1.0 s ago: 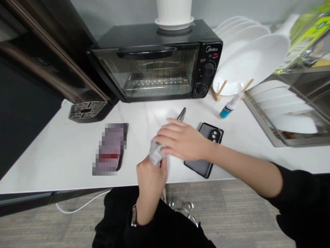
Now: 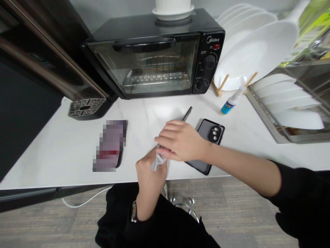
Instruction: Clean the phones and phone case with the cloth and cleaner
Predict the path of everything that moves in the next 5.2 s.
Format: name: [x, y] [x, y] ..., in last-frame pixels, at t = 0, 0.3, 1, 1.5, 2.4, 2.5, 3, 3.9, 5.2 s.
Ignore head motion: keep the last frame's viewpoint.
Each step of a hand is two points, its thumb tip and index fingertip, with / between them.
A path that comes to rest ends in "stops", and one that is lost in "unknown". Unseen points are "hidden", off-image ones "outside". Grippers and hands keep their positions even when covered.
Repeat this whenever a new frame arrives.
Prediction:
dark gray smartphone: [175, 132] [174, 133] [173, 137] [175, 135] [172, 133] [172, 134] [170, 129] [169, 128] [169, 126]
light gray cleaning cloth: [160, 159] [166, 141] [169, 137] [178, 125] [173, 128] [168, 140] [153, 154] [153, 163] [154, 159]
left hand: [162, 152]/[164, 153] [163, 152]/[164, 150] [163, 153]/[166, 147] [164, 151]/[167, 143] [163, 150]/[164, 147] [163, 150]/[163, 153] [161, 151]/[161, 162] stops
right hand: [160, 142]/[163, 139] [166, 132]/[167, 134] [167, 130]/[169, 131] [174, 121]/[174, 126] [172, 124]/[167, 124] [167, 137]/[160, 133] [160, 148]/[156, 142] [159, 168]/[151, 145] [160, 177]/[146, 148]

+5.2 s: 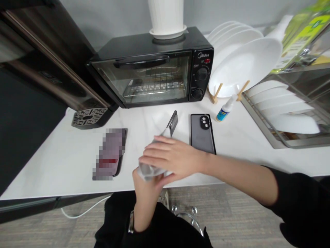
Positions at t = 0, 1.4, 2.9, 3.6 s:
dark gray smartphone: [167, 134] [167, 145] [167, 143] [160, 150]
light gray cleaning cloth: [152, 167] [163, 136] [153, 159] [163, 138]
left hand: [161, 160]/[158, 169] [160, 160]/[164, 155] [160, 159]/[163, 166] [161, 152]/[162, 147]
right hand: [157, 185]/[144, 157] [161, 165]/[153, 133] [159, 172]/[148, 142] [171, 135]/[159, 137]

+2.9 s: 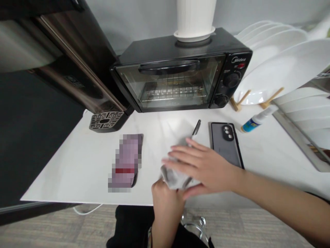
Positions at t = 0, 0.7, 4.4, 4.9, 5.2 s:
dark gray smartphone: [188, 153] [189, 167] hidden [191, 151] [190, 154]
light gray cleaning cloth: [176, 174] [195, 154] [196, 199] [206, 130] [194, 133]
left hand: [181, 172]/[183, 179] [191, 170]/[190, 163] [193, 163]/[190, 161] [193, 160]/[191, 157] [191, 160]/[190, 165]
right hand: [183, 190]/[170, 154] [209, 154]/[188, 151] [184, 165]/[192, 163] [213, 114]/[217, 131] [193, 127]/[192, 138]

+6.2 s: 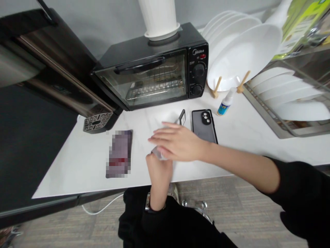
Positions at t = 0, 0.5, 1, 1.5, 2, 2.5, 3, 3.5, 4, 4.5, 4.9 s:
dark gray smartphone: [175, 129] [171, 138] [172, 139] [172, 140] [175, 133] [171, 141] [150, 144] [161, 152] [167, 148] [171, 145] [174, 143]
light gray cleaning cloth: [159, 152] [174, 130] [168, 142] [168, 138] [162, 142] [163, 137] [164, 131] [158, 142] [166, 108] [164, 122] [172, 110]
left hand: [170, 147]/[173, 150] [172, 146]/[172, 149] [171, 146]/[174, 150] [172, 147]/[175, 149] [170, 147]/[175, 150] [171, 147]/[174, 149] [153, 144]/[152, 146] [163, 145]/[165, 156] [171, 147]/[173, 152] unknown
right hand: [161, 144]/[153, 139] [167, 131]/[157, 124] [164, 144]/[155, 131] [165, 147]/[153, 134] [162, 153]/[148, 140] [158, 150]/[150, 135] [164, 124]/[158, 130] [138, 144]/[148, 140] [138, 135]/[148, 135] [137, 158]/[152, 151] [138, 142]/[153, 139]

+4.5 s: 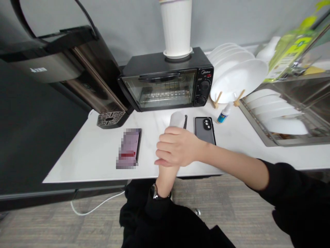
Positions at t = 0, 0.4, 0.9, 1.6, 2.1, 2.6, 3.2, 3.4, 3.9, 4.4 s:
dark gray smartphone: [177, 142] [179, 142] [179, 141] [179, 139] [189, 139] [186, 142] [179, 133] [190, 127] [188, 131] [174, 138]
light gray cleaning cloth: [177, 121] [185, 112] [165, 152] [178, 126] [185, 133] [191, 137] [196, 133] [199, 125] [202, 123] [172, 145]
right hand: [157, 145]/[165, 143] [158, 133]/[166, 134] [161, 134]/[166, 134] [168, 118]/[178, 126] [179, 142]/[182, 141] [186, 143]/[183, 140] [191, 137]/[192, 137] [196, 122]/[195, 130] [194, 123]/[195, 125] [181, 157]/[171, 148]

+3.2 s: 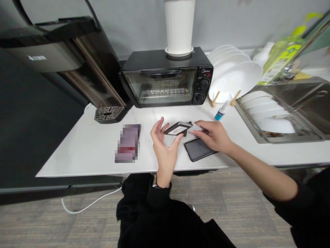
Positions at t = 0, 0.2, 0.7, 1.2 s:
dark gray smartphone: [178, 129] [189, 124] [187, 128] [173, 134]
light gray cleaning cloth: [195, 129] [198, 122] [201, 120] [172, 140]
left hand: [182, 136]/[167, 123] [189, 137]/[184, 127] [183, 139]/[172, 122] [164, 125]/[183, 124]
right hand: [190, 133]/[191, 133] [195, 119]/[194, 127] [194, 120]/[194, 122] [181, 151]/[171, 142]

